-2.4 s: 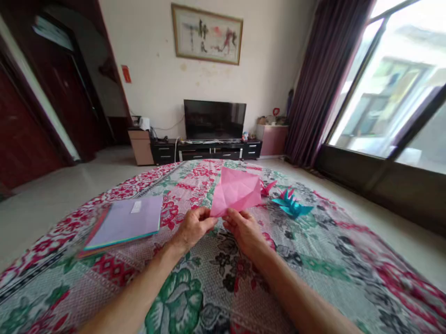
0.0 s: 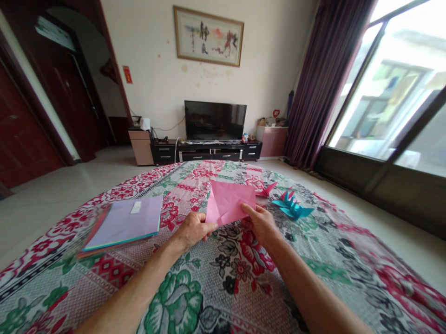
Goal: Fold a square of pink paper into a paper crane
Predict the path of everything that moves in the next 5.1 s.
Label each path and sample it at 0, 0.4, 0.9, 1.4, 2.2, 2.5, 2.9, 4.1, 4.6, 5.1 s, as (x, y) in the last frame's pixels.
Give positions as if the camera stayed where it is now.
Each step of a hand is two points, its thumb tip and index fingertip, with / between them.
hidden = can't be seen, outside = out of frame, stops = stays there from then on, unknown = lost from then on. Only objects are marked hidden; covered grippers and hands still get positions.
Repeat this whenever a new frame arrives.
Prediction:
pink square paper: (231, 201) (227, 212) (224, 213) (224, 214) (225, 214) (221, 215) (224, 213) stops
left hand: (216, 226)/(212, 231) (214, 233)/(210, 239) (214, 236)/(208, 242) (220, 234)/(206, 244) (211, 237)/(205, 245) (213, 237)/(207, 245) (207, 238)/(203, 246) (200, 237)/(204, 237) (203, 238)/(202, 238) (198, 240)/(200, 241)
right hand: (241, 204)/(242, 205) (241, 215)/(245, 219) (236, 217)/(232, 218) (226, 225)/(232, 221) (248, 218)/(240, 220) (233, 221)/(226, 218) (220, 228)/(222, 228) (208, 233)/(219, 227) stops

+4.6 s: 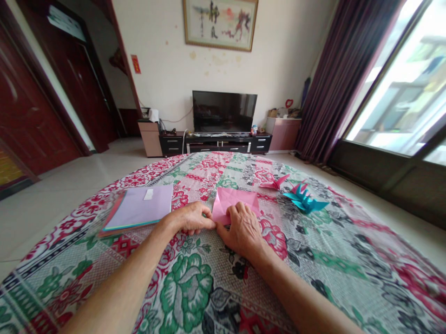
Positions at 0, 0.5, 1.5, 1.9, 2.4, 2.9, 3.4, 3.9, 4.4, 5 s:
pink square paper: (234, 200) (233, 201) (235, 200) (230, 206) (232, 204) (231, 204) (226, 198) (226, 197) (227, 200) (225, 202)
left hand: (213, 226)/(212, 226) (209, 227)/(210, 228) (200, 227)/(211, 223) (207, 221)/(214, 219) (216, 219)/(219, 214) (215, 213)/(214, 215) (211, 212)/(219, 213) (198, 211)/(214, 210) (198, 212)/(214, 209) (196, 209)/(207, 209)
right hand: (220, 222)/(228, 217) (217, 222)/(228, 217) (209, 224)/(226, 215) (242, 210)/(241, 199) (249, 210)/(242, 197) (250, 209)/(243, 198) (251, 213)/(237, 200) (250, 223)/(235, 212) (251, 227)/(233, 213) (244, 220)/(234, 222)

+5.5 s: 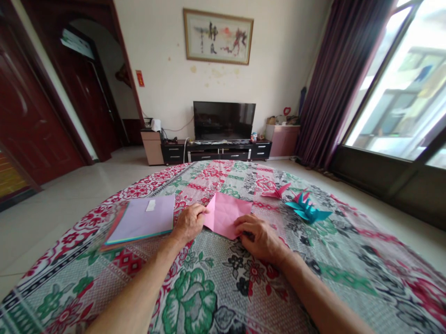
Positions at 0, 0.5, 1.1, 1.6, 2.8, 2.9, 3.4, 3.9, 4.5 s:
pink square paper: (226, 214) (225, 211) (225, 212) (223, 213) (226, 216) (226, 216) (224, 215) (225, 212) (231, 206)
left hand: (201, 215)/(210, 214) (204, 212)/(212, 204) (202, 217)/(213, 201) (200, 223)/(214, 206) (209, 228)/(215, 217) (209, 230)/(215, 218) (209, 229)/(213, 230) (221, 226)/(218, 224) (225, 229)/(222, 220)
right hand: (244, 235)/(234, 237) (243, 236)/(233, 236) (245, 235)/(237, 235) (248, 232)/(238, 232) (243, 227)/(240, 228) (241, 225)/(240, 227) (239, 222)/(235, 210) (239, 219)/(236, 209) (246, 213)/(244, 204)

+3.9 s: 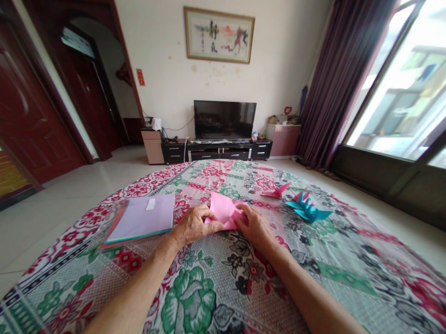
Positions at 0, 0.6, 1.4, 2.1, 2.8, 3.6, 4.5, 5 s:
pink square paper: (224, 212) (230, 205) (236, 194) (239, 195) (240, 194) (243, 193) (248, 196) (249, 196)
left hand: (220, 225)/(217, 223) (224, 228)/(221, 219) (224, 216)/(225, 209) (227, 223)/(215, 189) (226, 220)/(222, 223) (224, 215)/(220, 224) (226, 217)/(223, 225) (225, 219)/(223, 223)
right hand: (238, 218)/(236, 209) (245, 213)/(243, 203) (241, 209)/(243, 208) (245, 208)/(248, 206) (246, 207)/(250, 206) (247, 205)/(250, 209) (237, 211)/(239, 211) (239, 210)/(241, 211)

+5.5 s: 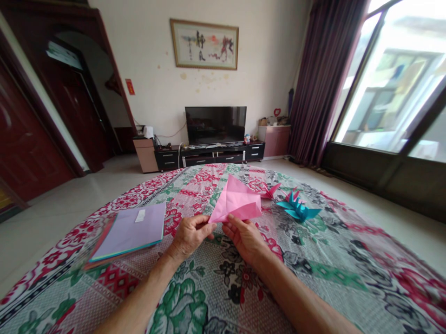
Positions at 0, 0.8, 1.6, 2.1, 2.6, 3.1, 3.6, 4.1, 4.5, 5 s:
left hand: (215, 225)/(215, 229) (212, 222)/(214, 224) (212, 220)/(212, 211) (213, 220)/(210, 205) (209, 219)/(207, 204) stops
right hand: (228, 215)/(231, 216) (228, 214)/(233, 216) (230, 214)/(235, 214) (235, 210)/(237, 214) (238, 210)/(242, 211) (238, 211)/(240, 212) (241, 207)/(244, 211) (238, 208)/(243, 211) stops

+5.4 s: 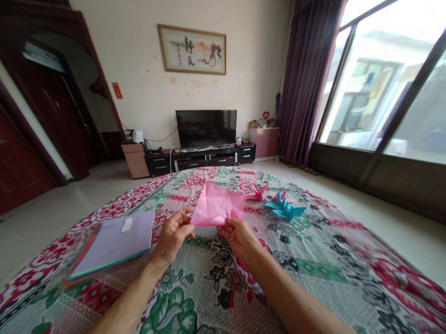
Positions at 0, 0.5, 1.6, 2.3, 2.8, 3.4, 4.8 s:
pink square paper: (217, 205) (218, 204) (219, 205) (220, 214) (219, 218) (217, 218) (216, 219)
left hand: (195, 225)/(194, 210) (196, 226)/(195, 211) (196, 227)/(195, 212) (193, 234)/(200, 214) (196, 236)/(208, 230) (197, 237)/(207, 231) (227, 254)/(221, 232)
right hand: (224, 218)/(229, 216) (227, 213)/(230, 213) (232, 211)/(233, 209) (235, 216)/(239, 208) (234, 222)/(240, 202) (231, 223)/(227, 225) (223, 229)/(227, 224)

